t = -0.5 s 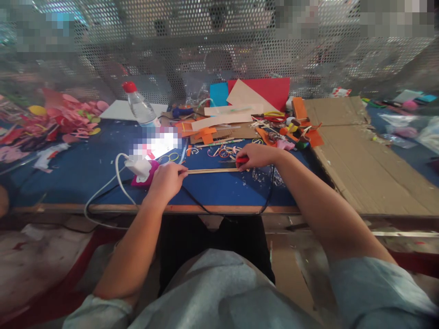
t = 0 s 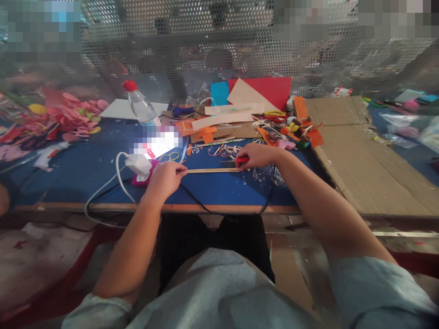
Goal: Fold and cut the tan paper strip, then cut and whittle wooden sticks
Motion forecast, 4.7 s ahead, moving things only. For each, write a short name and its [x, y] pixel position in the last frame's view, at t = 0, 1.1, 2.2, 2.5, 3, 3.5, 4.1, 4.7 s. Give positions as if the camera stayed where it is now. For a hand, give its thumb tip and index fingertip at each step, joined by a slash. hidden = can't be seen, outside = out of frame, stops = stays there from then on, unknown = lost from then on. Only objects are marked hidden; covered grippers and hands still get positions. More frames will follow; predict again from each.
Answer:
red utility knife: [241, 160] [241, 163] [239, 164] [239, 163] [240, 163] [240, 164] [241, 164] [237, 142]
left hand: [185, 171]/[188, 171] [185, 171]/[189, 171] [185, 171]/[188, 170] [183, 173]/[185, 170] [182, 172]/[183, 172] [182, 174]/[183, 175] [181, 176]/[181, 175] [215, 176]/[218, 173]
right hand: [241, 170]/[241, 169] [239, 175]/[241, 172] [239, 174]/[239, 174] [239, 175]/[238, 174] [239, 175]/[239, 173] [239, 175]/[239, 173] [238, 175]/[239, 172] [239, 153]/[228, 141]

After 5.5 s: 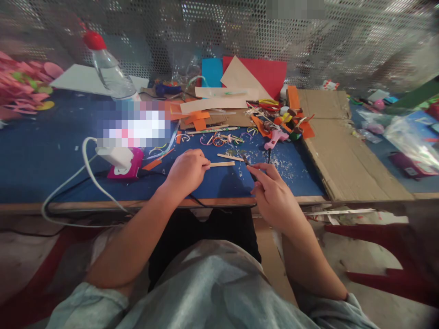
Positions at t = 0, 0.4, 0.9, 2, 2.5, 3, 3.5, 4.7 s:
red utility knife: [252, 171] [240, 177] [233, 177] [222, 179] [228, 182] [224, 179] [222, 186] [221, 185]
right hand: [257, 184]/[243, 169] [245, 194]/[232, 171] [230, 197]/[214, 189] [220, 203]/[212, 178] [227, 199]/[220, 177] [236, 200]/[226, 175] [226, 205]/[219, 176] [224, 202]/[223, 172]

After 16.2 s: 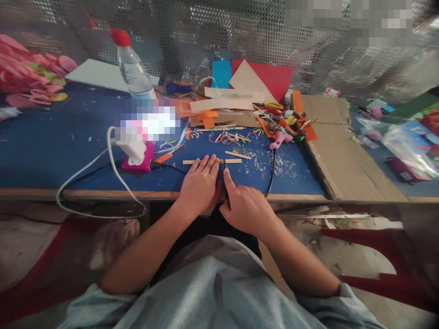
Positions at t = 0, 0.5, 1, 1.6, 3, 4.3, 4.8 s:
red utility knife: [225, 183] [225, 183] [224, 183] [225, 181] [230, 179] [231, 181] [231, 176]
right hand: [228, 200]/[226, 169] [228, 202]/[225, 171] [228, 201]/[226, 171] [228, 200]/[226, 169] [234, 193]/[230, 166] [232, 195]/[228, 168] [233, 190]/[226, 162]

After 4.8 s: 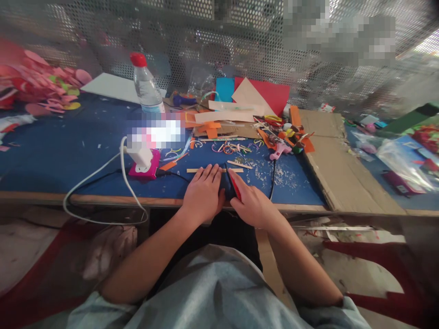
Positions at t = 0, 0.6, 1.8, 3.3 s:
red utility knife: [234, 185] [234, 196] [231, 187] [230, 188]
right hand: [235, 198]/[229, 171] [237, 213]/[233, 181] [232, 200]/[231, 173] [232, 202]/[231, 174]

